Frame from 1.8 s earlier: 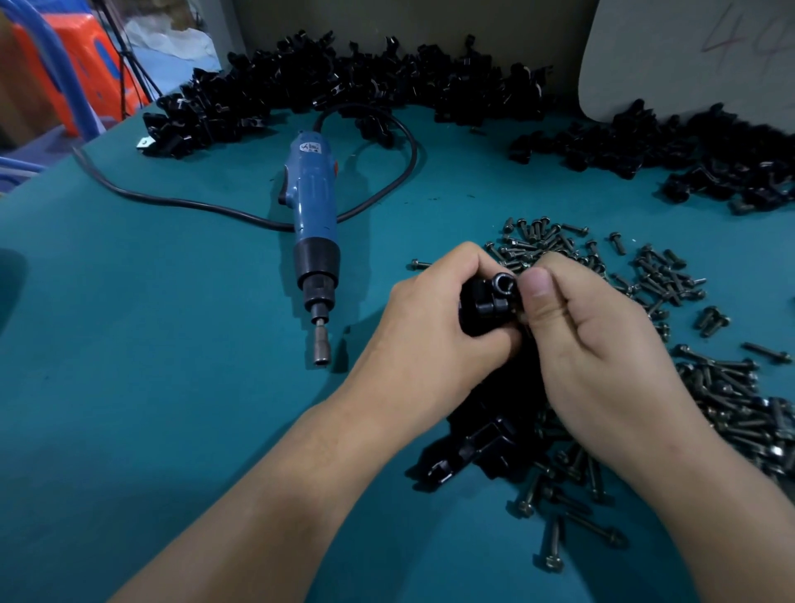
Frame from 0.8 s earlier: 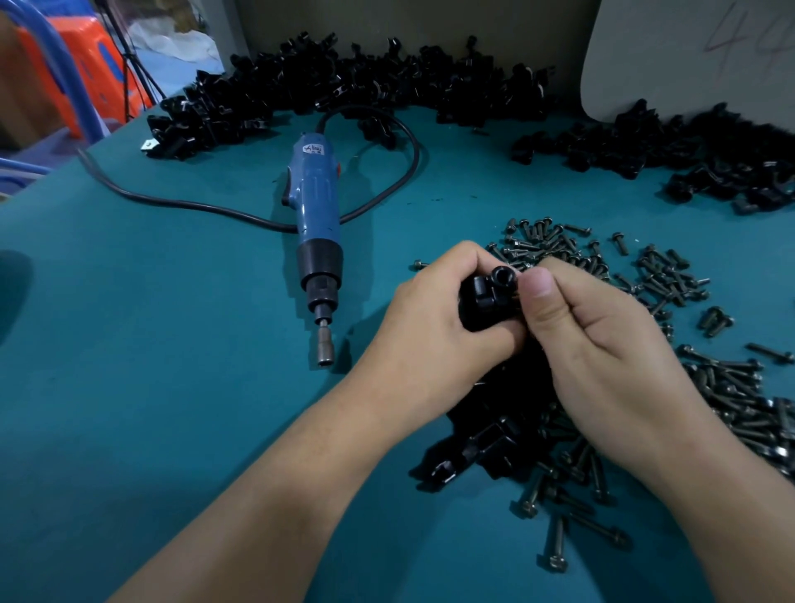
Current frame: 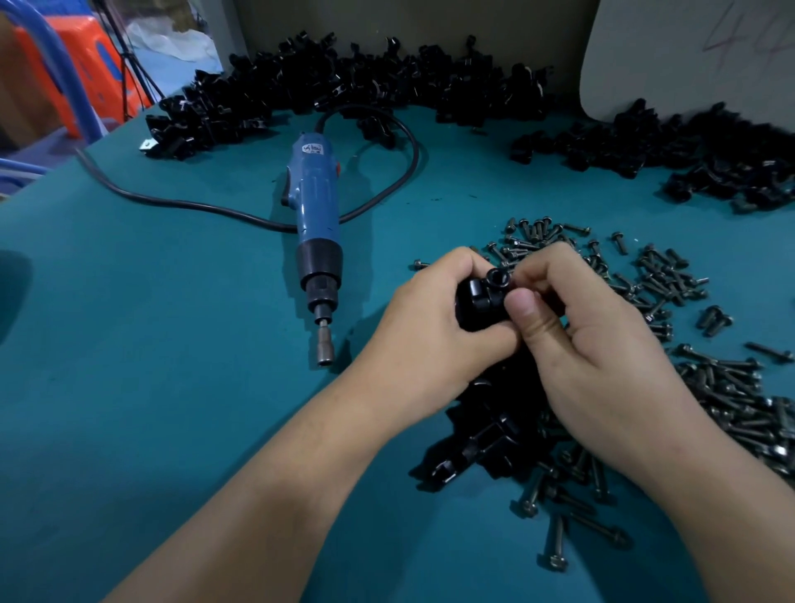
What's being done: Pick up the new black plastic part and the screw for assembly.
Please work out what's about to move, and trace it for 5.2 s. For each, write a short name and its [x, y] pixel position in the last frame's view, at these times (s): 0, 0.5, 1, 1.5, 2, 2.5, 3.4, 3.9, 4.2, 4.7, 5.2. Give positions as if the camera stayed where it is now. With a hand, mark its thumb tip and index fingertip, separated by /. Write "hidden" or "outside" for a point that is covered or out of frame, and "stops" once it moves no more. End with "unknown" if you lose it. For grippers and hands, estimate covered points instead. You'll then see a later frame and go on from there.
black plastic clamp: [482, 301] [491, 302] [487, 299] [463, 272] [473, 272] [476, 278] [501, 299] [500, 310] [499, 304] [479, 297] [473, 291]
metal flange screw: hidden hidden hidden [503, 267] [465, 232] [463, 222] [483, 242] [490, 254] [495, 254] [470, 247] [461, 244]
metal flange screw: hidden hidden hidden hidden hidden hidden [553, 250] [540, 277] [547, 281] hidden hidden
left hand: [520, 322]/[504, 302] [527, 324]/[513, 297] [522, 323]/[509, 300] [524, 290]/[499, 275] [506, 251]/[507, 252] [506, 234]/[519, 246] [520, 252]/[559, 264] [517, 273]/[533, 274] [528, 297]/[527, 275] [511, 264]/[514, 253] [490, 264]/[503, 256]
right hand: [516, 293]/[508, 304] [525, 269]/[511, 329] [525, 271]/[519, 313] [649, 276]/[680, 236] [680, 438]/[648, 342] [710, 316]/[687, 294] [548, 269]/[563, 223] [546, 280]/[538, 256] [552, 282]/[539, 276] [505, 246]/[516, 279] [506, 253]/[511, 279]

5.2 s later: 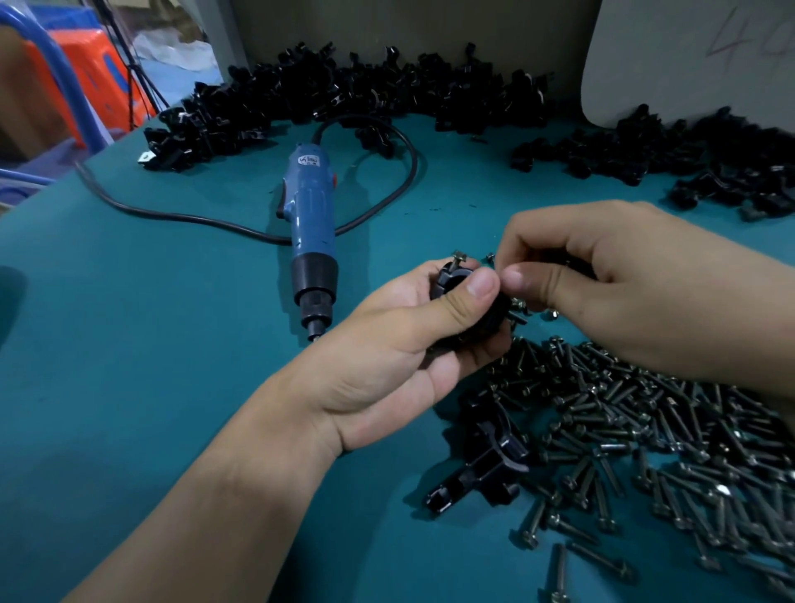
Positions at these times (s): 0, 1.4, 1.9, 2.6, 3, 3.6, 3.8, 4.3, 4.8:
metal flange screw: [457, 260] [455, 255] [458, 255] [467, 264] [461, 256] [465, 261] [464, 263] [444, 288] [461, 253]
metal flange screw: hidden hidden hidden hidden hidden [515, 289] [514, 279] [511, 254] hidden
left hand: [486, 281]/[501, 271] [494, 282]/[504, 266] [479, 278]/[513, 277] [493, 291]/[520, 288] [487, 284]/[509, 269] [496, 288]/[517, 292] [494, 286]/[510, 287] [481, 259]/[486, 271] [449, 226]/[531, 272]
right hand: [502, 271]/[508, 297] [499, 272]/[486, 282] [486, 261]/[496, 283] [499, 267]/[520, 303] [497, 258]/[515, 309] [519, 287]/[499, 296] [508, 283]/[500, 299] [527, 242]/[508, 246] [512, 325]/[473, 262]

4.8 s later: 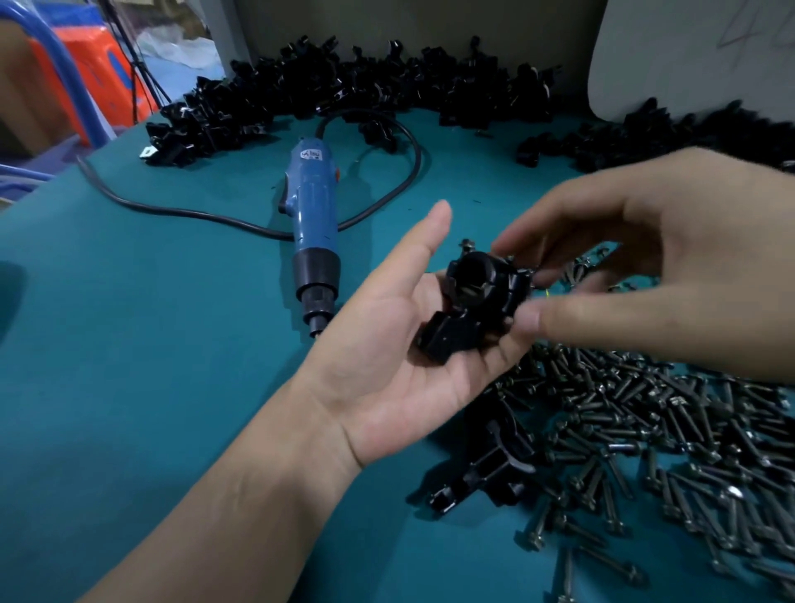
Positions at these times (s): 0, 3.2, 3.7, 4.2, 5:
metal flange screw: [466, 247] [451, 236] [444, 239] [447, 241] [454, 248]
left hand: [453, 219]/[537, 267] [470, 249]/[511, 255] [467, 250]/[504, 260] [469, 252]/[509, 260] [478, 259]/[516, 271]

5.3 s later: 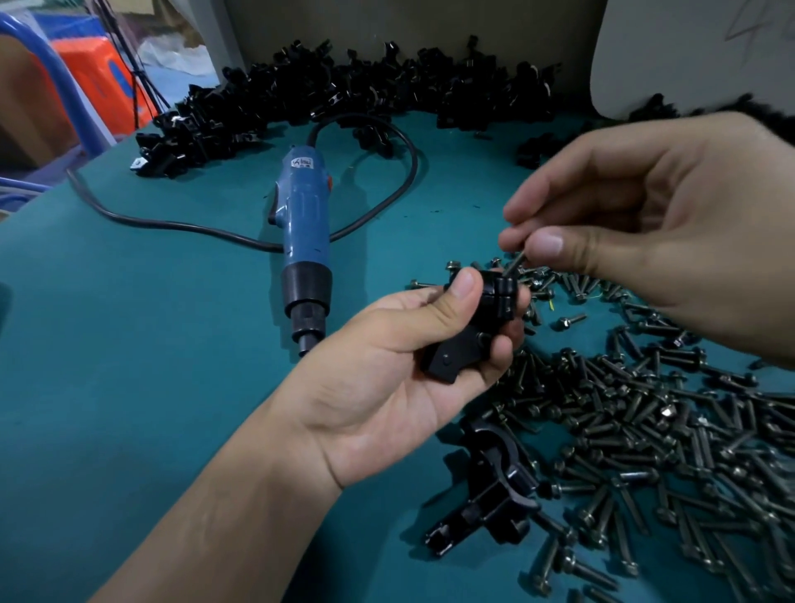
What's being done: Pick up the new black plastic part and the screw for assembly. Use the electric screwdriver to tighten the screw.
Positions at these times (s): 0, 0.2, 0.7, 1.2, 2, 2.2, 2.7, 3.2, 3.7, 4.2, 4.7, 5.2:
black plastic clamp: [473, 326] [480, 332] [487, 338] [479, 337] [475, 335] [474, 330] [478, 333] [471, 324] [431, 258] [112, 195] [162, 223] [248, 254]
blue electric screwdriver: [306, 244] [306, 244] [306, 244] [306, 244] [306, 244] [306, 244] [306, 244] [306, 244] [306, 244] [300, 235] [359, 205] [460, 152]
metal flange screw: [453, 269] [462, 273] [469, 279] [462, 274] [461, 271] [463, 268] [468, 272] [458, 269] [422, 222] [44, 170] [196, 201] [276, 243]
metal flange screw: [515, 262] [517, 269] [515, 277] [514, 285] hidden hidden hidden hidden [481, 238] [99, 136] hidden hidden
left hand: [477, 278]/[515, 290] [485, 287]/[523, 296] [494, 300]/[529, 304] [483, 304]/[523, 306] [479, 305]/[516, 295] [481, 303]/[515, 288] [486, 310]/[518, 293] [486, 307]/[513, 280] [467, 264]/[456, 218] [92, 155]/[117, 152] [212, 210]/[179, 190] [296, 251]/[278, 230]
right hand: [523, 241]/[512, 212] [511, 253]/[498, 233] [499, 279]/[494, 269] [512, 280]/[499, 292] [497, 255]/[516, 299] [490, 249]/[503, 314] [493, 254]/[484, 298] [495, 256]/[507, 301] [495, 174]/[473, 272] [216, 260]/[317, 234] [318, 193]/[320, 193] [433, 82]/[436, 114]

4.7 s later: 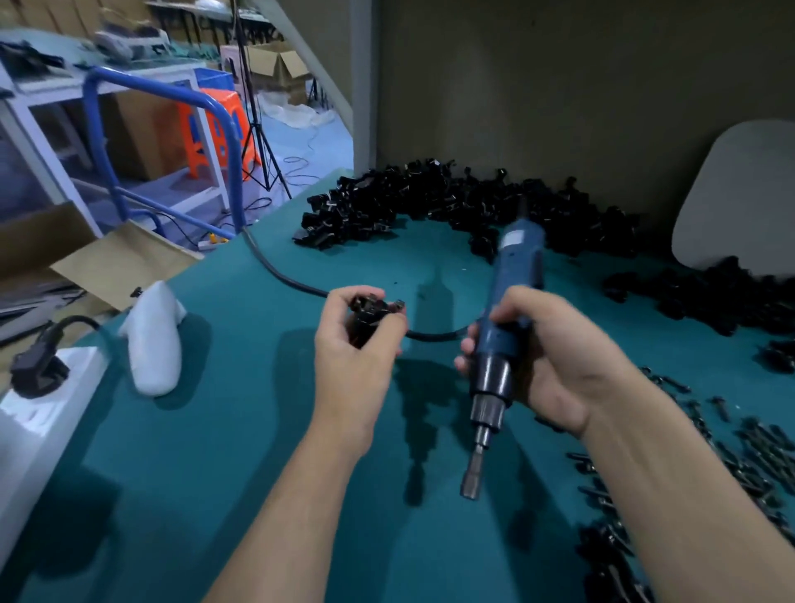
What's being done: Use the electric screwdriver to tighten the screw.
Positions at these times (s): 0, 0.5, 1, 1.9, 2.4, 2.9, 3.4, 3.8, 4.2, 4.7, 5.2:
black plastic clamp: [368, 318] [418, 350] hidden hidden hidden hidden hidden hidden hidden hidden hidden
blue electric screwdriver: [506, 329] [589, 305] hidden hidden hidden hidden hidden hidden hidden hidden hidden
metal flange screw: [395, 307] [440, 346] hidden hidden hidden hidden hidden hidden hidden hidden hidden
left hand: [403, 315]/[387, 299] [454, 355]/[443, 337] unknown
right hand: [482, 318]/[479, 315] [584, 258]/[574, 273] unknown

